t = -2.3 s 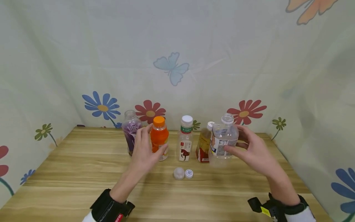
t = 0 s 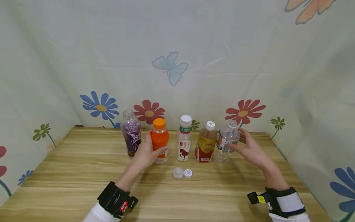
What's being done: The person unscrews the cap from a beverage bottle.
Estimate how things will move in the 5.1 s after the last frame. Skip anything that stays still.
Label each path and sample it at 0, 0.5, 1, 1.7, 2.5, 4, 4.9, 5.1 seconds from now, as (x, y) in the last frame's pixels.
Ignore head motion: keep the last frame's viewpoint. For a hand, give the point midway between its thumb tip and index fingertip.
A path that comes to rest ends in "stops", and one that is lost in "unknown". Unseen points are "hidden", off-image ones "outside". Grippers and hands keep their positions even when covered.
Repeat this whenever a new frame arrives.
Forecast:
orange juice bottle: (160, 141) (161, 144) (161, 146) (165, 151) (170, 157) (173, 160) stops
orange bottle cap: (159, 123) (163, 125) (167, 128) (177, 139) (187, 148) (194, 155) (195, 153) (196, 151)
left hand: (164, 137) (164, 139) (166, 143) (168, 149) (173, 155) (175, 160) stops
right hand: (233, 135) (236, 131) (232, 130) (196, 148) (186, 145) (197, 152) stops

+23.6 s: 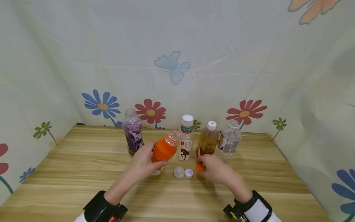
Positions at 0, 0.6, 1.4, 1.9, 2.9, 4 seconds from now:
orange juice bottle: (164, 151) (162, 145) (160, 139) stops
left hand: (167, 151) (166, 145) (164, 136) (160, 137) (164, 151) (174, 159)
right hand: (200, 166) (199, 171) (198, 173) (198, 161) (194, 126) (187, 121)

